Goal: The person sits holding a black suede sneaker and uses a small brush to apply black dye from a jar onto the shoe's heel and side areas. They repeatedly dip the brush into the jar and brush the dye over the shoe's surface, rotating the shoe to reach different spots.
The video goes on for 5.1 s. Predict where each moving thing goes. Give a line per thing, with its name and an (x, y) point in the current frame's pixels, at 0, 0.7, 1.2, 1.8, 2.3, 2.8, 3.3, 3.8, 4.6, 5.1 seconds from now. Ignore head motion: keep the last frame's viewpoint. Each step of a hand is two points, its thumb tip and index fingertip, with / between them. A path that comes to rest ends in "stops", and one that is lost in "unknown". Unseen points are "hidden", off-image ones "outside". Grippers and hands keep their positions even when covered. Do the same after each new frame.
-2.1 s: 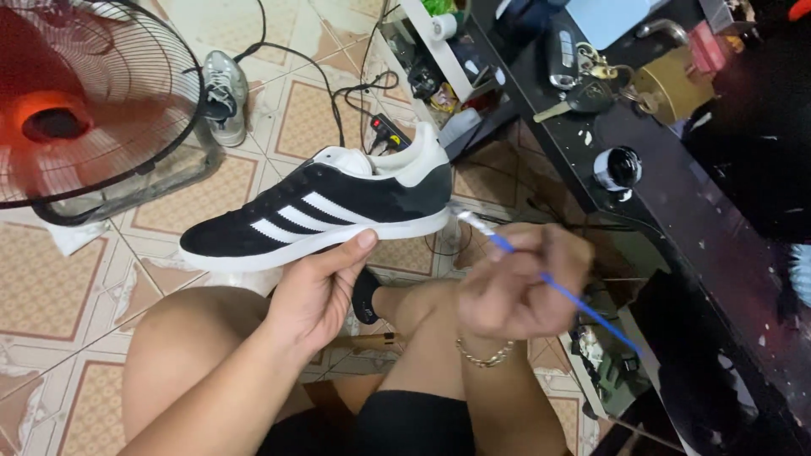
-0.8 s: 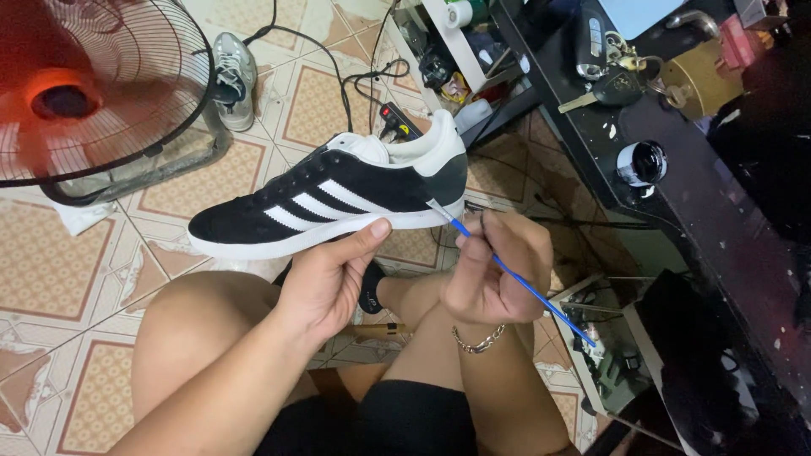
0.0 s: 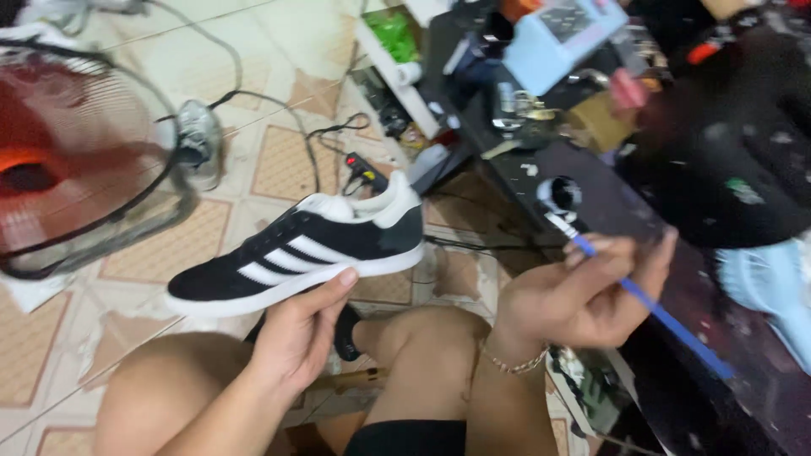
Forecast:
small blue-handled paintbrush: (637, 293) (670, 243) (617, 301) (470, 289) (471, 290) (470, 290) (473, 291) (677, 261) (579, 289) (481, 280)
right hand: (609, 259)/(656, 241) (635, 199)/(656, 178) (612, 273)/(629, 250) (440, 262)/(444, 242) (439, 262)/(446, 242) (437, 261)/(443, 241) (437, 263)/(441, 242) (674, 237)/(701, 211) (581, 268)/(604, 240) (449, 260)/(456, 233)

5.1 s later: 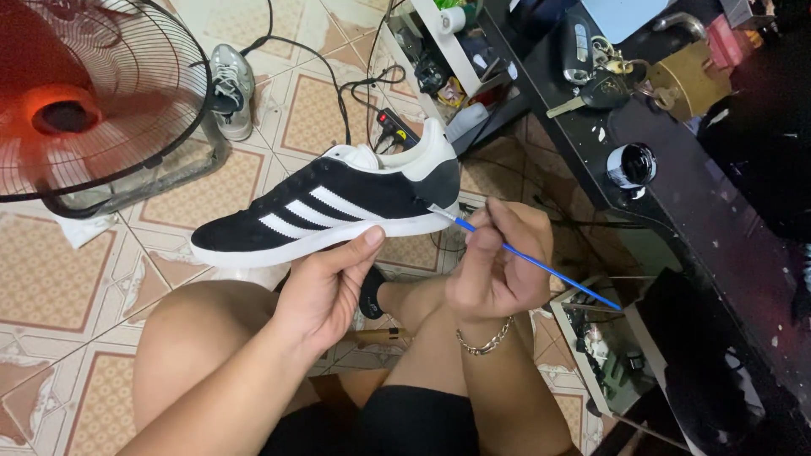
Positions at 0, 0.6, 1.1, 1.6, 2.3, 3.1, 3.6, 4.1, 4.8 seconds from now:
small blue-handled paintbrush: (521, 255) (523, 264) (523, 262) (745, 286) (745, 231) (504, 272) (501, 267) (502, 263) (559, 274)
right hand: (487, 230)/(497, 201) (493, 232)/(500, 210) (490, 229)/(498, 208) (738, 245)/(783, 225) (716, 183)/(746, 157) (472, 236)/(486, 220) (469, 230)/(479, 211) (471, 227)/(479, 211) (540, 241)/(571, 212)

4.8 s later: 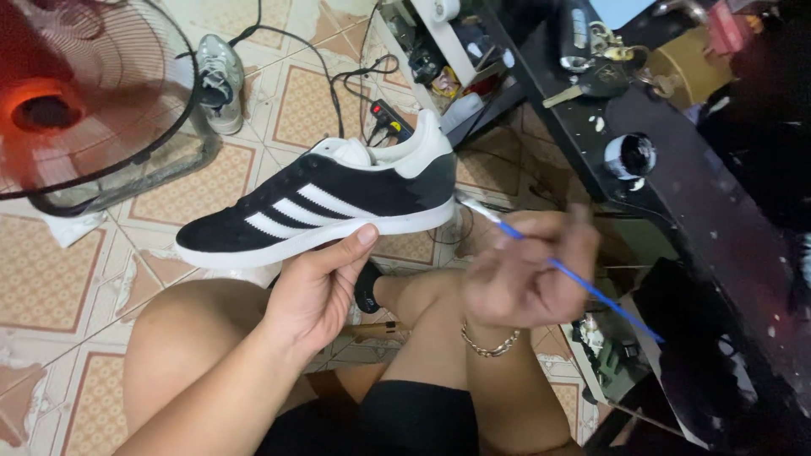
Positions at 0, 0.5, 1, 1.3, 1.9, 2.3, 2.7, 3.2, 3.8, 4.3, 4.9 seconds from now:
black suede sneaker with white stripes: (322, 203) (335, 212) (343, 205) (338, 202) (329, 202) (327, 199) (326, 199) (324, 198) (325, 196) (321, 199) (331, 211)
small blue-handled paintbrush: (558, 266) (756, 214) (751, 214) (755, 253) (514, 256) (509, 252) (510, 247) (518, 253) (510, 245) (585, 264) (738, 202)
right hand: (537, 233)/(569, 202) (734, 172)/(785, 147) (721, 168)/(761, 144) (755, 212)/(808, 190) (484, 232)/(504, 201) (475, 226)/(494, 193) (471, 221)/(486, 189) (478, 221)/(490, 191) (480, 218)/(491, 187) (559, 232)/(589, 195) (704, 160)/(741, 131)

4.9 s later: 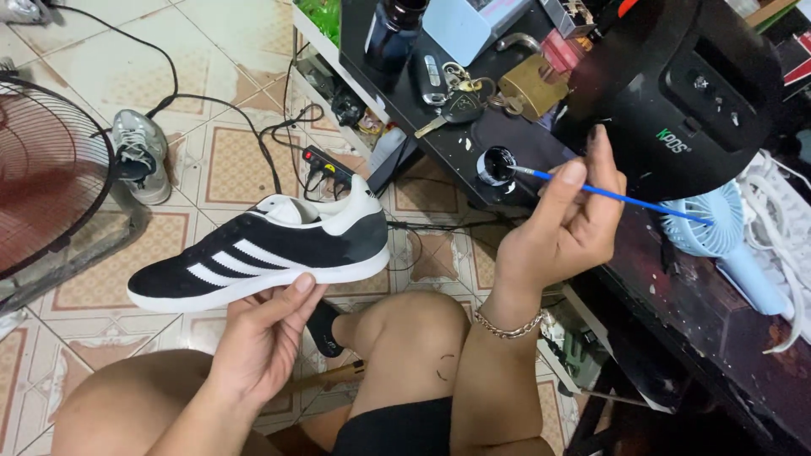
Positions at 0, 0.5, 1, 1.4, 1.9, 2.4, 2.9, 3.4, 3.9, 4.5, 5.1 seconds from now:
small blue-handled paintbrush: (608, 194) (610, 228) (439, 273) (434, 266) (433, 262) (433, 266) (436, 266) (439, 263) (615, 249) (611, 193) (544, 270)
left hand: (301, 282)/(300, 256) (295, 275)/(290, 243) (294, 271)/(291, 240) (295, 272)/(293, 243) (295, 271)/(293, 242) (297, 273)/(296, 243) (297, 273)/(296, 242) (298, 271)/(294, 240) (297, 279)/(290, 246) (288, 277)/(297, 257) (295, 273)/(297, 249)
right hand: (575, 163)/(598, 135) (587, 190)/(608, 165) (412, 254)/(420, 227) (408, 250)/(417, 222) (406, 244)/(415, 215) (403, 248)/(412, 219) (406, 247)/(414, 219) (409, 244)/(416, 217) (602, 218)/(639, 187) (574, 161)/(598, 137) (528, 246)/(535, 216)

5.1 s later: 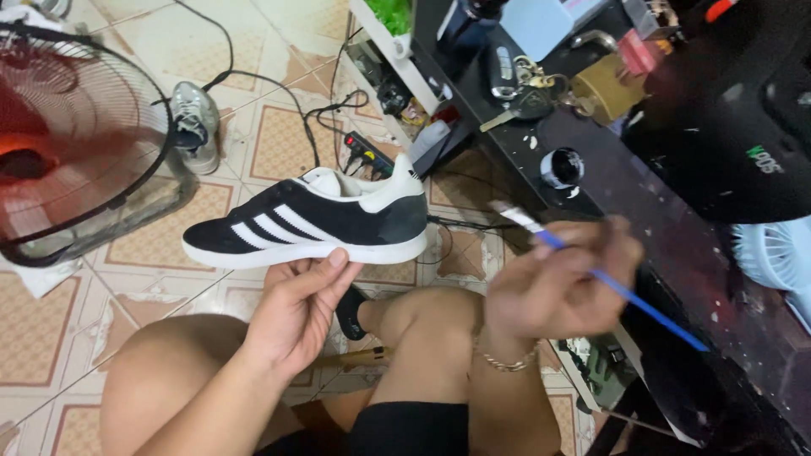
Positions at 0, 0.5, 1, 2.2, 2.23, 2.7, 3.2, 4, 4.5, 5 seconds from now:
black suede sneaker with white stripes: (310, 224) (309, 224) (309, 224) (311, 221) (310, 221) (307, 212) (334, 225) (317, 240) (314, 239) (310, 237)
small blue-handled paintbrush: (599, 275) (494, 266) (503, 264) (526, 268) (533, 270) (687, 223) (679, 218) (421, 274) (393, 283) (396, 280)
left hand: (333, 254)/(336, 230) (335, 254)/(340, 228) (336, 254)/(340, 226) (336, 250)/(343, 225) (335, 250)/(342, 225) (301, 232)/(327, 220) (297, 224)/(300, 198) (285, 224)/(299, 199) stops
right hand: (584, 249)/(596, 218) (466, 246)/(482, 215) (474, 240)/(489, 211) (499, 242)/(513, 211) (513, 246)/(531, 214) (671, 190)/(712, 168) (652, 176)/(679, 152) (394, 267)/(396, 229) (363, 279)/(361, 246) (366, 272)/(367, 240)

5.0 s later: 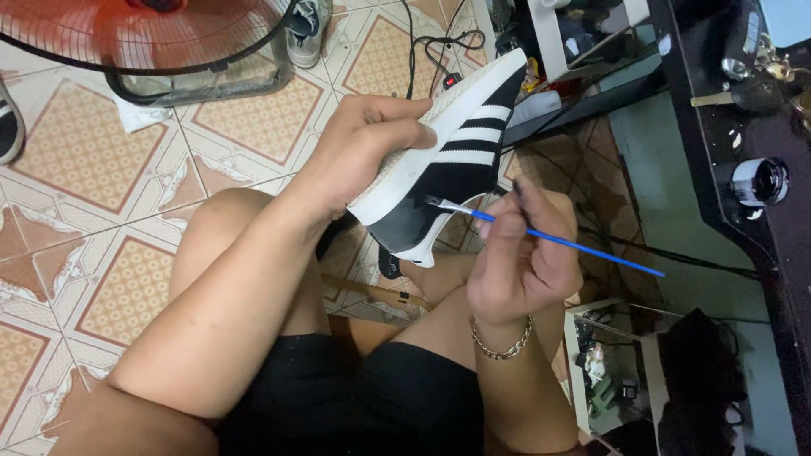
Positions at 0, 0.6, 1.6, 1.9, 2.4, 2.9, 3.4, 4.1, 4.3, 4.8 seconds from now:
black suede sneaker with white stripes: (441, 162) (442, 164) (450, 207) (445, 204) (460, 179) (448, 166) (448, 167) (447, 171) (451, 170) (447, 205)
small blue-handled paintbrush: (545, 237) (540, 239) outside outside (799, 294) (553, 230) (553, 234) (546, 240) (574, 237) outside
left hand: (423, 135)/(439, 116) (421, 136)/(439, 114) (448, 178)/(465, 155) (438, 176)/(456, 160) (443, 148)/(459, 133) (430, 139)/(448, 120) (432, 138)/(448, 116) (431, 143)/(450, 121) (439, 142)/(457, 121) (445, 179)/(461, 159)
right hand: (513, 217)/(528, 184) (498, 213)/(509, 183) outside outside (804, 265)/outside (517, 221)/(531, 177) (516, 218)/(528, 180) (504, 221)/(515, 191) (538, 220)/(554, 182) outside

